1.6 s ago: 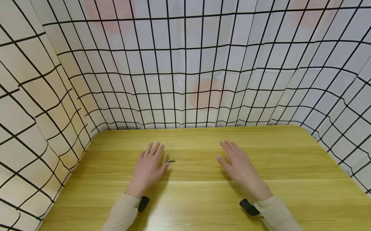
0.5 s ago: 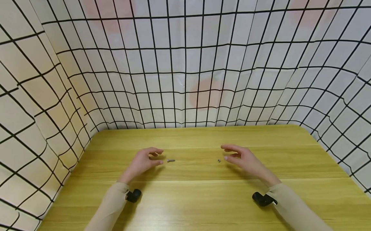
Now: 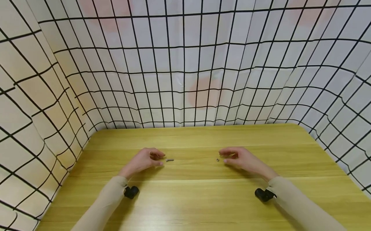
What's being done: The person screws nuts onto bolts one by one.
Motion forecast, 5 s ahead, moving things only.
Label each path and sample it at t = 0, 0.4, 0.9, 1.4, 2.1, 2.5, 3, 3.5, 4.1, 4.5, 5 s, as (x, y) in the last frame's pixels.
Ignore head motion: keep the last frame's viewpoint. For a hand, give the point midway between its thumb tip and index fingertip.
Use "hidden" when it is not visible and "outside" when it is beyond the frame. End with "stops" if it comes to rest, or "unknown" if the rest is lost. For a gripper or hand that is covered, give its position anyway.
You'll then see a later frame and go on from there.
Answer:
small metal bolt: (170, 160) (170, 160) (170, 160) (170, 160) (170, 160) (169, 160) (169, 157) (172, 152) (171, 150) (174, 150) (175, 147)
small metal nut: (218, 160) (218, 160) (218, 160) (218, 160) (218, 160) (218, 159) (218, 159) (217, 158) (216, 155) (213, 152) (212, 148)
left hand: (172, 159) (173, 160) (176, 160) (176, 160) (175, 159) (175, 159) (174, 156) (176, 152) (176, 150) (178, 150) (180, 147)
right hand: (227, 155) (224, 157) (224, 158) (223, 159) (223, 159) (224, 159) (224, 158) (222, 157) (222, 154) (220, 152) (219, 148)

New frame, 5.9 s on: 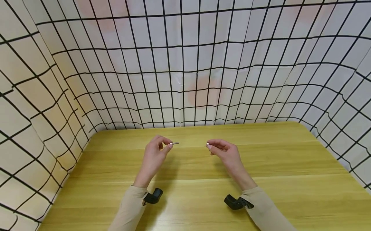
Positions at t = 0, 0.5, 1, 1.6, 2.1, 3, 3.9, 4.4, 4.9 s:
small metal bolt: (175, 143) (177, 143) (178, 141) (180, 141) (184, 141) (187, 142) stops
small metal nut: (208, 144) (205, 143) (203, 141) (200, 141) (198, 141) (193, 142) stops
left hand: (180, 144) (182, 144) (183, 142) (185, 141) (188, 142) (191, 143) stops
right hand: (215, 144) (213, 143) (209, 142) (207, 142) (205, 142) (200, 141) (200, 143) stops

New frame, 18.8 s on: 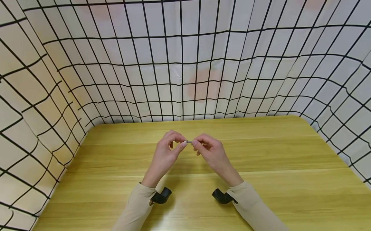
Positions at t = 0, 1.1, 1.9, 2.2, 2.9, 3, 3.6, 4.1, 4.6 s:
right hand: (199, 144) (199, 142) (200, 143) (201, 141) (199, 142) (199, 142) (200, 142) (200, 136) (199, 141)

